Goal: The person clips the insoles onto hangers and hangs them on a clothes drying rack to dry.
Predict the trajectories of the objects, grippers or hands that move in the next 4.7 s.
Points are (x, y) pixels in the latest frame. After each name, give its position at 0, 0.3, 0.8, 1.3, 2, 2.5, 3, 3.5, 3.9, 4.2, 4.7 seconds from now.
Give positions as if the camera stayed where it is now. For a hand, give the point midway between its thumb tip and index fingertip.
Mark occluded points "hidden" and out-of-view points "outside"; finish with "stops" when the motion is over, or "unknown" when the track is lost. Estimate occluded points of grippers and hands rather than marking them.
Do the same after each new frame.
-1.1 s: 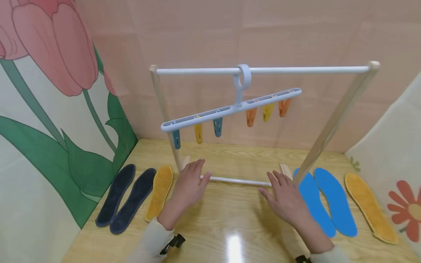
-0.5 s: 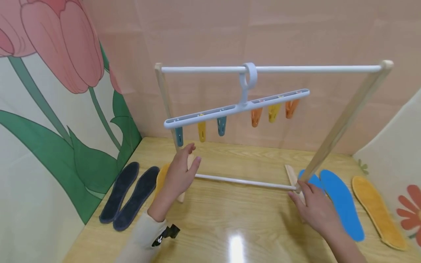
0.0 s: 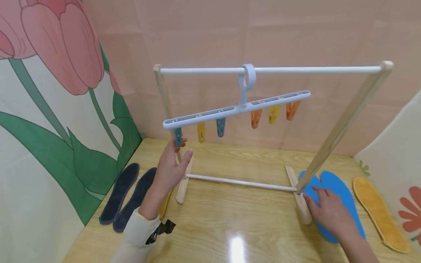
bright blue insole: (317, 205) (317, 205) (320, 208) (321, 208) (321, 206) (324, 206) (335, 204) (352, 202) (369, 202) (344, 210) (294, 209)
left hand: (199, 143) (195, 137) (194, 132) (194, 131) (193, 132) (193, 130) (193, 129) (192, 128) (193, 128) stops
right hand: (320, 191) (325, 192) (329, 194) (327, 199) (330, 202) (339, 191) unknown

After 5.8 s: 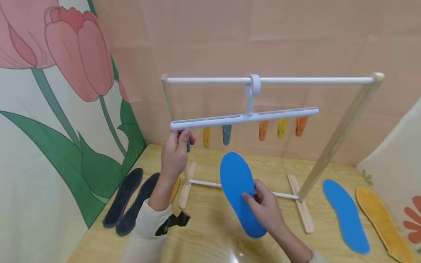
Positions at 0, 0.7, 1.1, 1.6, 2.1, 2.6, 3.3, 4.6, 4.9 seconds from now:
bright blue insole: (241, 194) (219, 191) (213, 189) (208, 188) (205, 188) (201, 187) (197, 186) (193, 172) (194, 174)
right hand: (254, 190) (233, 188) (227, 187) (222, 185) (218, 184) (214, 184) (210, 182) (246, 182) (258, 182)

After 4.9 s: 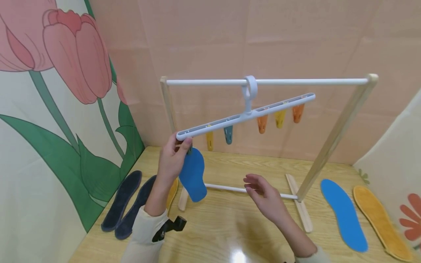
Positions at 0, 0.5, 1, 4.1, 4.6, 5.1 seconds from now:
left hand: (200, 135) (200, 136) (202, 142) (229, 136) (230, 134) (231, 133)
right hand: (256, 182) (285, 186) (317, 196) unknown

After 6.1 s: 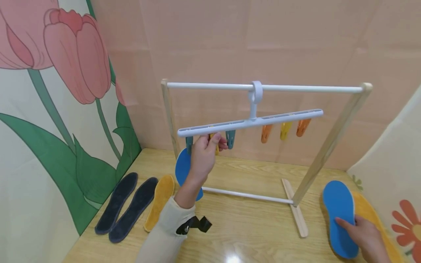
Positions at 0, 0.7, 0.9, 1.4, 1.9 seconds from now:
bright blue insole: (340, 218) (340, 215) (341, 214) (343, 210) (346, 207)
right hand: (351, 222) (355, 218) (356, 217) (356, 214) (359, 209)

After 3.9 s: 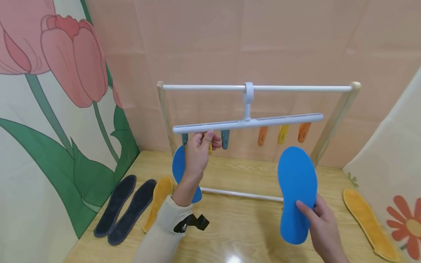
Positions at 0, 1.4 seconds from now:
bright blue insole: (297, 194) (268, 195)
right hand: (309, 193) (282, 191)

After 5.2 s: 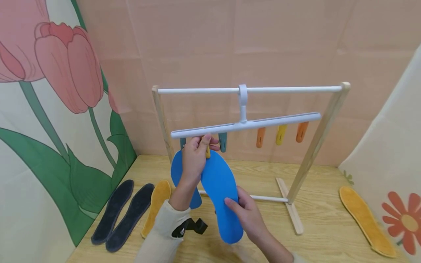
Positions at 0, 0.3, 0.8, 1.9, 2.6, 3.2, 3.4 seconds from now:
bright blue insole: (222, 195) (220, 195) (219, 195) (225, 193) (220, 191) (207, 169) (207, 169)
left hand: (222, 135) (222, 134) (218, 135) (240, 150) (245, 145) (244, 133) (245, 132)
right hand: (235, 191) (235, 191) (233, 191) (235, 192) (239, 195) (267, 200) (281, 202)

